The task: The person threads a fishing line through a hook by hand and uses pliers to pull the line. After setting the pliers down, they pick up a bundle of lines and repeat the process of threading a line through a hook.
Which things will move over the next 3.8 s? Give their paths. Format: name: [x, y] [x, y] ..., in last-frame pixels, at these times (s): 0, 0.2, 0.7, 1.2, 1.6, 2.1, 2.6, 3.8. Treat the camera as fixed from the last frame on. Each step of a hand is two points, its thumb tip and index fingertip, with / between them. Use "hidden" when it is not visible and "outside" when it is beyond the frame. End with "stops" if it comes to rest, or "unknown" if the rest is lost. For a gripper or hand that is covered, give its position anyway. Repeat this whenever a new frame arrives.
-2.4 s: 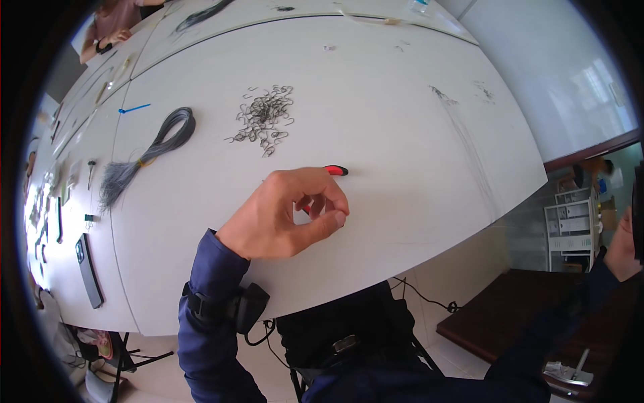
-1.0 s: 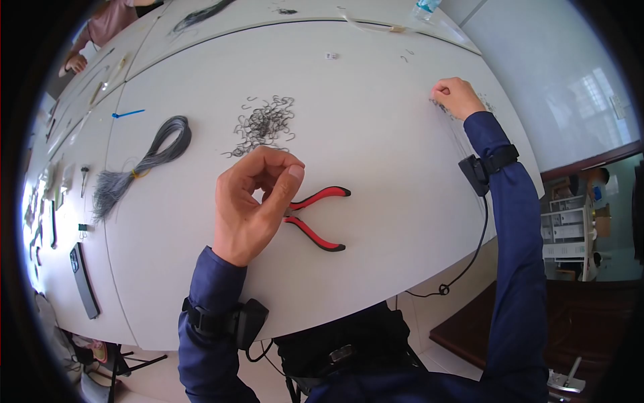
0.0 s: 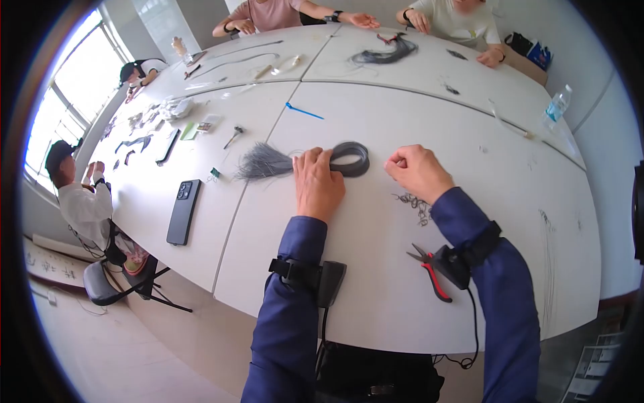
thin gray fishing line strand: hidden hidden [369, 156] [371, 155] [372, 150] [411, 174] [454, 204] hidden
left hand: [330, 172]/[329, 152] [330, 171]/[328, 152] [330, 171]/[329, 153] [330, 170]/[329, 153] [329, 170]/[329, 153] [328, 169]/[327, 149] [424, 209]/[434, 190] [438, 219]/[434, 220]
right hand: [385, 164]/[393, 165] [366, 156]/[375, 160] [371, 153]/[377, 160] [374, 155]/[380, 164] [382, 147]/[382, 156] [544, 94]/[536, 91] [459, 199]/[462, 200] [445, 232]/[441, 228]

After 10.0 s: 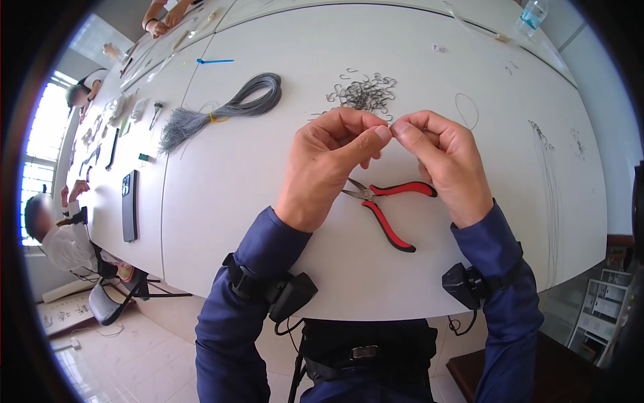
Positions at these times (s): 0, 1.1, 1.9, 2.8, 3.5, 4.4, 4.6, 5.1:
right hand: [400, 125]/[394, 137] [401, 125]/[401, 133] [392, 137]/[393, 134] [395, 129]/[394, 138] [388, 136]/[383, 143] [387, 134]/[384, 142] [386, 136]/[383, 144] [391, 134]/[390, 133]

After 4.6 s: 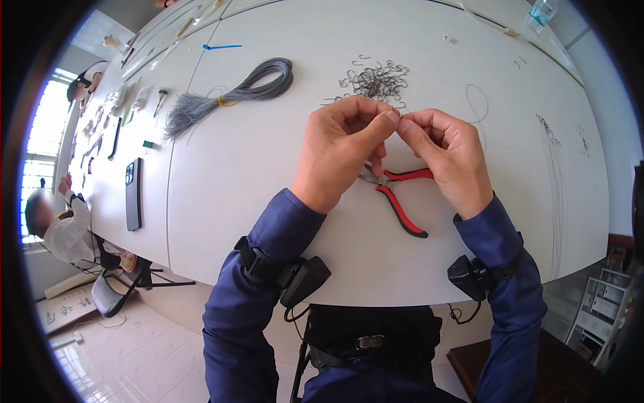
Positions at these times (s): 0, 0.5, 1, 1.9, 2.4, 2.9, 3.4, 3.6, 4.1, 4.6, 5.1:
thin gray fishing line strand: [479, 121] [480, 120] [480, 119] [479, 114] [479, 116] [480, 117] [481, 118] [473, 120] [432, 109] [436, 136] [438, 138]
small metal fishing hook: [401, 115] [398, 114] [405, 123] [406, 122] [405, 124] [403, 117] [403, 113] [395, 101] [318, 104] [408, 139] [425, 157]
left hand: [392, 115]/[394, 120] [394, 113]/[394, 120] [400, 126]/[393, 126] [403, 125]/[396, 129] [401, 129]/[393, 129] [402, 124]/[394, 128] [398, 123]/[394, 127] [382, 99]/[387, 105] [311, 107]/[309, 116] [397, 145]/[395, 146] [416, 161]/[414, 163]
right hand: [402, 122]/[398, 130] [407, 119]/[405, 119] [412, 118]/[414, 115] [420, 108]/[412, 108] [413, 117]/[411, 119] [415, 110]/[411, 115] [410, 120]/[407, 111] [394, 144]/[396, 136] [555, 88]/[548, 78] [468, 104]/[457, 94] [459, 123]/[439, 111]

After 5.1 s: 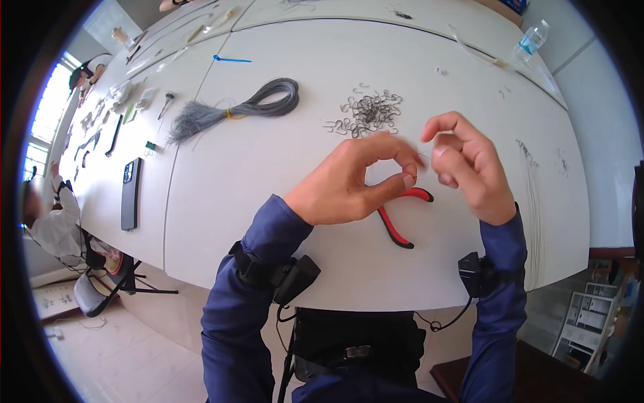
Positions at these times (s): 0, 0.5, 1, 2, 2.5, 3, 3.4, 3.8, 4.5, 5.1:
thin gray fishing line strand: [426, 161] [416, 147] [411, 145] [395, 152] stops
small metal fishing hook: [415, 176] [390, 146] [397, 151] [395, 157] [394, 161] [393, 164] [392, 163] [391, 161] [397, 159] [395, 164]
left hand: [407, 180]/[405, 181] [387, 149]/[383, 148] [393, 154]/[389, 151] [383, 160]/[379, 153] [384, 163]/[378, 157] [382, 166]/[379, 160] [380, 168]/[383, 159] [383, 163]/[384, 153] [385, 159]/[382, 153] [386, 165]/[383, 158]
right hand: [444, 149]/[428, 139] [449, 143]/[441, 133] [420, 145]/[415, 120] [409, 154]/[409, 155] [404, 161]/[408, 162] [404, 164]/[408, 164] [398, 161]/[398, 165] [397, 158]/[397, 162] [407, 156]/[406, 160] [402, 162]/[406, 167]

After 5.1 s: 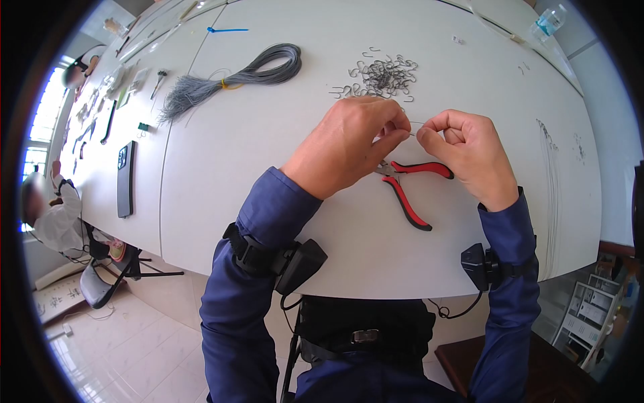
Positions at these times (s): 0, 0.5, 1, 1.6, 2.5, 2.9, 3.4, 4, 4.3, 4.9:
thin gray fishing line strand: [417, 123] [415, 123] [415, 122] [416, 130] [427, 145] [429, 135] [379, 132] [374, 122] [384, 131] [374, 122]
small metal fishing hook: [414, 135] [413, 133] [413, 131] [414, 131] [414, 129] [417, 127] [422, 125] [411, 117] [419, 122] [414, 119]
left hand: [403, 135]/[400, 127] [402, 135]/[400, 128] [403, 133]/[401, 126] [405, 133]/[404, 125] [407, 131]/[404, 123] [405, 124]/[402, 120] [410, 127]/[408, 122] [397, 116]/[399, 109] [408, 126]/[411, 119] [400, 117]/[402, 110]
right hand: [421, 133]/[425, 138] [422, 132]/[425, 138] [422, 130]/[426, 138] [419, 123]/[411, 129] [419, 130]/[415, 135] [431, 120]/[423, 123] [429, 120]/[424, 119] [424, 122]/[426, 117] [427, 116]/[426, 114] [426, 128]/[427, 124]

